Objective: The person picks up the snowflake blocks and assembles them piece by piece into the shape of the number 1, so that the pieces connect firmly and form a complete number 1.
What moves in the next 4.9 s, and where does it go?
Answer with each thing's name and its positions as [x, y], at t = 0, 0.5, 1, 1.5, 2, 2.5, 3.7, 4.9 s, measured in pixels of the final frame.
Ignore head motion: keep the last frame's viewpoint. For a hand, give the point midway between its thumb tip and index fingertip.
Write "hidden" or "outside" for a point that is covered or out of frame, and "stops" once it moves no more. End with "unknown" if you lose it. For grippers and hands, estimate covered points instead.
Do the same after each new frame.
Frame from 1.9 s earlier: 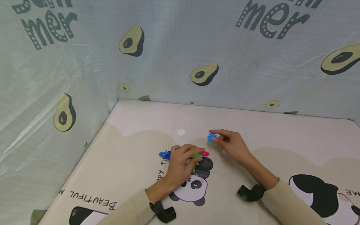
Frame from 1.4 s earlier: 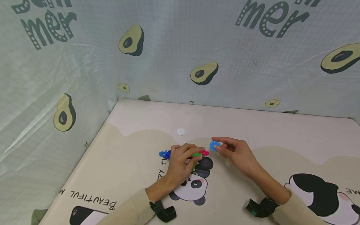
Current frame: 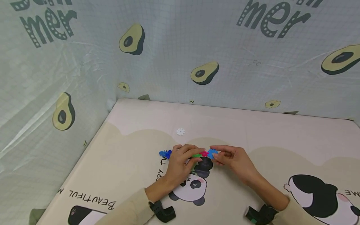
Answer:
light blue snowflake block: [213, 154] [213, 155] [212, 157] [212, 157] [212, 158] [212, 158] [210, 156] [205, 160]

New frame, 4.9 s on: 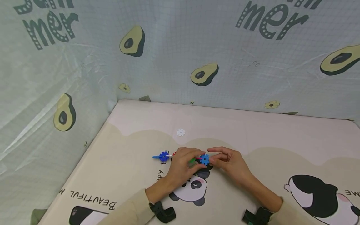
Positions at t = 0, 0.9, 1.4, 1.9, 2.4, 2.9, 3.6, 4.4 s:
white snowflake block: [181, 132] [181, 132] [181, 132] [181, 132] [184, 134] [191, 135] [201, 138] [214, 152]
right hand: [207, 155] [196, 133] [186, 129] [180, 134] [181, 134] [186, 135] [198, 136] [212, 150]

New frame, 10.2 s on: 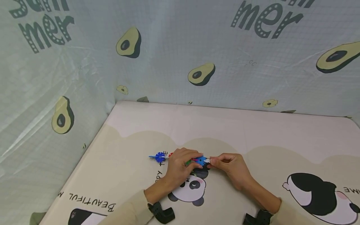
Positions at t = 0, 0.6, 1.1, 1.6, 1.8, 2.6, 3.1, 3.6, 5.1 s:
multicolored snowflake block chain: [188, 162] [189, 161] [194, 153] [200, 149] [202, 146] [206, 137] stops
light blue snowflake block: [201, 161] [202, 158] [210, 151] [216, 142] [217, 136] [212, 124] [210, 124] stops
white snowflake block: [207, 161] [209, 158] [217, 150] [222, 139] [224, 133] [216, 121] [212, 119] [208, 121] [209, 120]
left hand: [201, 160] [201, 158] [181, 150] [180, 156] [183, 156] [199, 153] [206, 151] [208, 151] [203, 151]
right hand: [208, 161] [209, 157] [216, 148] [222, 136] [221, 130] [214, 115] [209, 117] [207, 118] [207, 120]

